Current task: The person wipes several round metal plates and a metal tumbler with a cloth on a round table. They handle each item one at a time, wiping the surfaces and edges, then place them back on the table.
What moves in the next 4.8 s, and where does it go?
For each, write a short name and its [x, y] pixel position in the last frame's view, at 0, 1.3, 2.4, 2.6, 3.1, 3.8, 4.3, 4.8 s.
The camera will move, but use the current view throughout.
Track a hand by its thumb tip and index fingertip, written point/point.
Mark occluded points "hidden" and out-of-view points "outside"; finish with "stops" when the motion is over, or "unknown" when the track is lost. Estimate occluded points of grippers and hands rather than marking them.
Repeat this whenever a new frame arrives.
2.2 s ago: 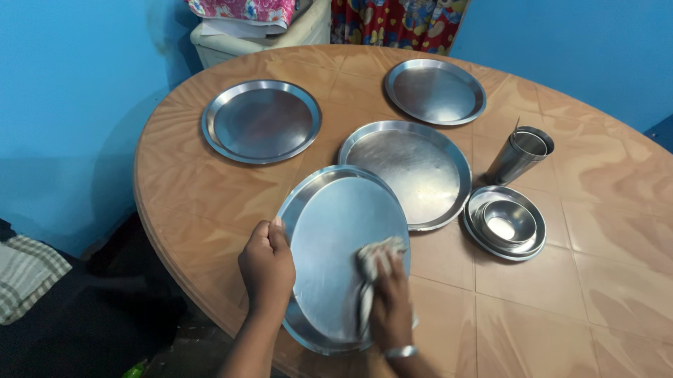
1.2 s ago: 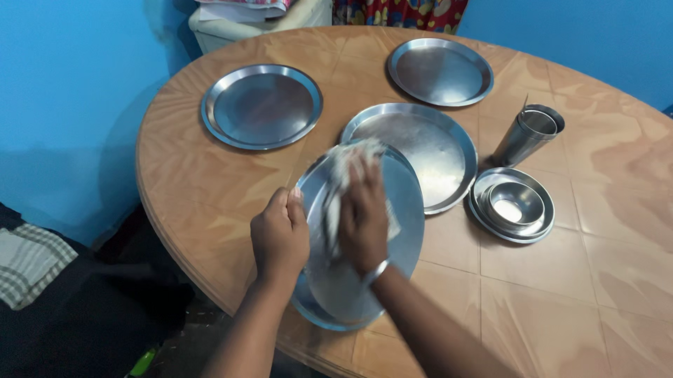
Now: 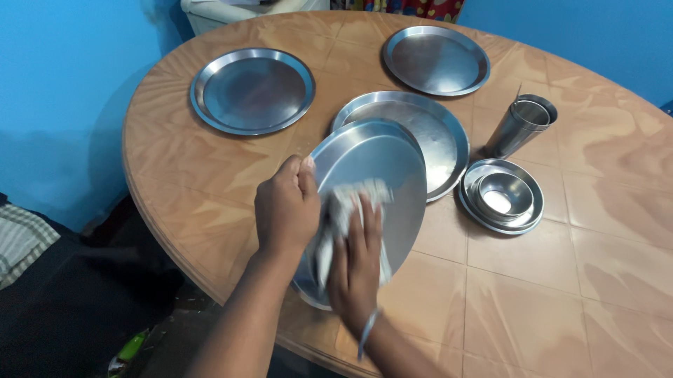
large round steel plate: [360, 210] [365, 225] hidden hidden hidden hidden outside outside
white checked wiping cloth: [349, 223] [416, 160] hidden hidden hidden hidden outside hidden
left hand: [310, 160]/[306, 180] [390, 178]/[351, 203] unknown
right hand: [343, 237]/[356, 202] [425, 122]/[426, 124] unknown

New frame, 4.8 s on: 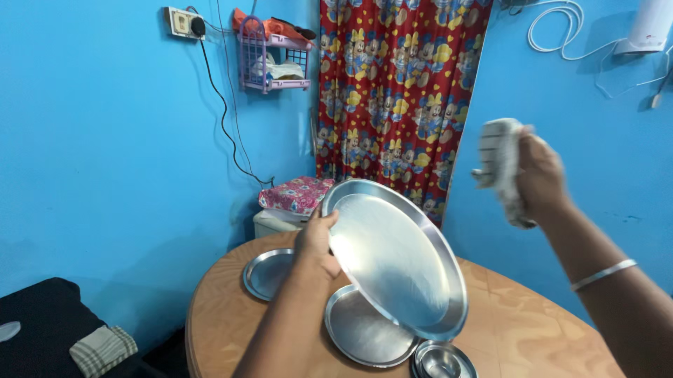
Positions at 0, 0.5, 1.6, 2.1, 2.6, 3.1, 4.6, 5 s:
large round steel plate: [394, 259] [376, 223] [405, 200] [391, 212] [364, 198] [315, 181] [288, 200] [275, 198]
white checked wiping cloth: [502, 166] [389, 230] [390, 168] [359, 211] [356, 211] [365, 176] [294, 243] [314, 245]
left hand: [334, 216]/[340, 205] [307, 213]/[315, 200] [332, 194]/[337, 179] [318, 202]/[324, 189] [294, 197]/[304, 183] [247, 193]/[251, 179] [246, 230]/[266, 223] [268, 246]/[277, 233]
right hand: [520, 139]/[497, 145] [392, 264]/[379, 228] [370, 191]/[372, 151] [349, 227]/[343, 192] [357, 232]/[346, 199] [358, 202]/[354, 170] [303, 277]/[281, 256] [310, 273]/[302, 259]

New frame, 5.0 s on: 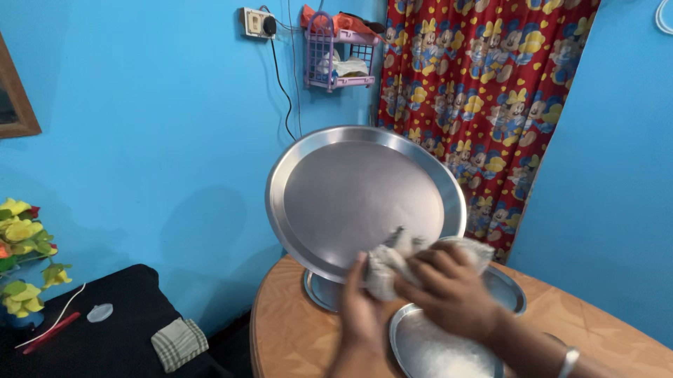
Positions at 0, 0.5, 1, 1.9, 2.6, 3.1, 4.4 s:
large round steel plate: [365, 205] [365, 196] [365, 206] [362, 224] [374, 230] [370, 227] [363, 229]
white checked wiping cloth: [410, 262] [435, 247] [419, 266] [423, 205] [339, 270] [344, 257] [398, 177]
left hand: [354, 256]/[362, 241] [303, 231]/[321, 218] [295, 237]/[312, 228] [278, 262]/[305, 240] [283, 255]/[320, 238] [282, 250]/[316, 231] [274, 259]/[301, 234]
right hand: [404, 294]/[397, 278] [430, 287]/[430, 276] [421, 294]/[399, 277] [421, 243]/[410, 209] [348, 306]/[333, 278] [339, 300]/[305, 276] [375, 184]/[363, 155]

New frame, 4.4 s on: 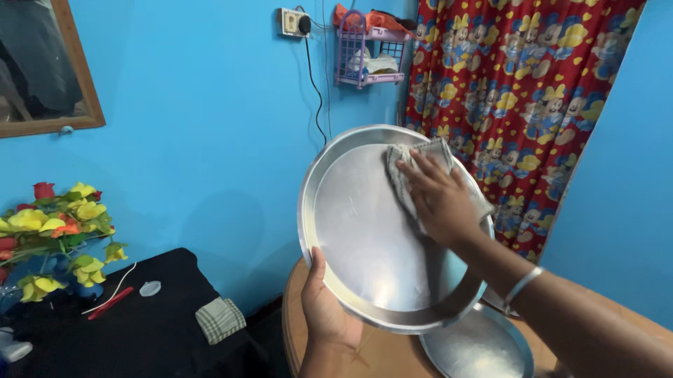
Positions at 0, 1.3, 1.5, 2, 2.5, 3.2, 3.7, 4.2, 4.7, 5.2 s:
large round steel plate: [394, 228] [419, 223] [425, 228] [397, 221] [406, 231] [391, 229] [420, 255] [433, 257] [429, 254] [460, 272]
white checked wiping cloth: [429, 181] [375, 237] [444, 165] [448, 209] [410, 185] [432, 282] [451, 301] [474, 313] [475, 323] [438, 308]
left hand: [312, 251]/[336, 231] [332, 242]/[358, 228] [339, 242]/[360, 227] [324, 245]/[348, 229] [325, 243]/[348, 230] [322, 231]/[342, 222] [367, 265]/[376, 260] [383, 282]/[373, 267] [362, 275]/[385, 261] [379, 273]/[412, 273]
right hand: [407, 187]/[396, 160] [373, 267]/[346, 235] [432, 182]/[420, 150] [439, 227]/[423, 194] [401, 205]/[390, 173] [434, 303]/[418, 283] [460, 329]/[445, 300] [494, 353]/[465, 321] [497, 359]/[462, 327] [457, 354]/[429, 325]

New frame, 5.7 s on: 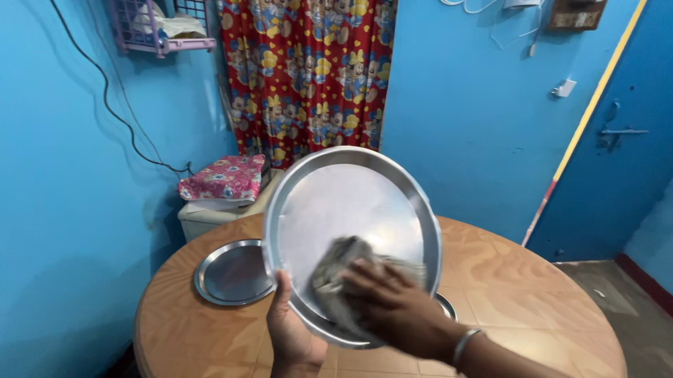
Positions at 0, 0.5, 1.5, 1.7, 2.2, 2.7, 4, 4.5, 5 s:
large round steel plate: [352, 245] [352, 228] [648, 268] [669, 276] outside [660, 285] [667, 257] outside outside
white checked wiping cloth: [352, 281] [392, 249] [652, 189] outside outside outside outside outside outside
left hand: [279, 272]/[314, 255] [280, 267]/[303, 244] [574, 286]/[575, 269] [596, 287]/[597, 275] [663, 265]/[640, 255] [606, 247]/[573, 259] [643, 206]/[610, 205] [651, 192]/[616, 200] outside/[605, 212]
right hand: [370, 321]/[352, 301] [388, 284]/[369, 257] [625, 211]/[633, 169] outside outside outside outside outside outside

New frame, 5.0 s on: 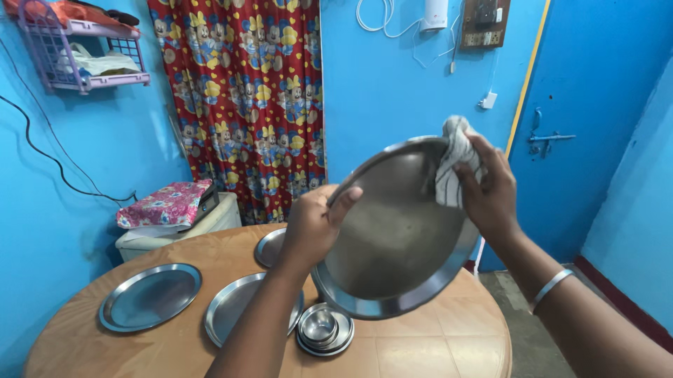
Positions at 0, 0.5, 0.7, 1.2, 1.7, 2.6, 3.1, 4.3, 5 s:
large round steel plate: [395, 228] [401, 218] [401, 228] [385, 213] [380, 215] [344, 232] [313, 209] [310, 204] [291, 191]
white checked wiping cloth: [456, 163] [447, 146] [449, 162] [448, 164] [420, 145] [373, 155] [360, 145] [343, 162] [365, 213]
left hand: [362, 188]/[343, 212] [382, 180]/[361, 193] [371, 181]/[358, 210] [336, 169]/[334, 203] [355, 172]/[346, 178] [295, 159]/[309, 197] [261, 156]/[277, 181] [240, 189]/[261, 217] [224, 185]/[250, 213]
right hand: [457, 161]/[469, 129] [452, 153]/[458, 120] [450, 162]/[459, 135] [449, 155]/[459, 127] [425, 146]/[428, 115] [382, 157]/[374, 129] [361, 140]/[365, 112] [338, 185]/[342, 145] [348, 227]/[348, 193]

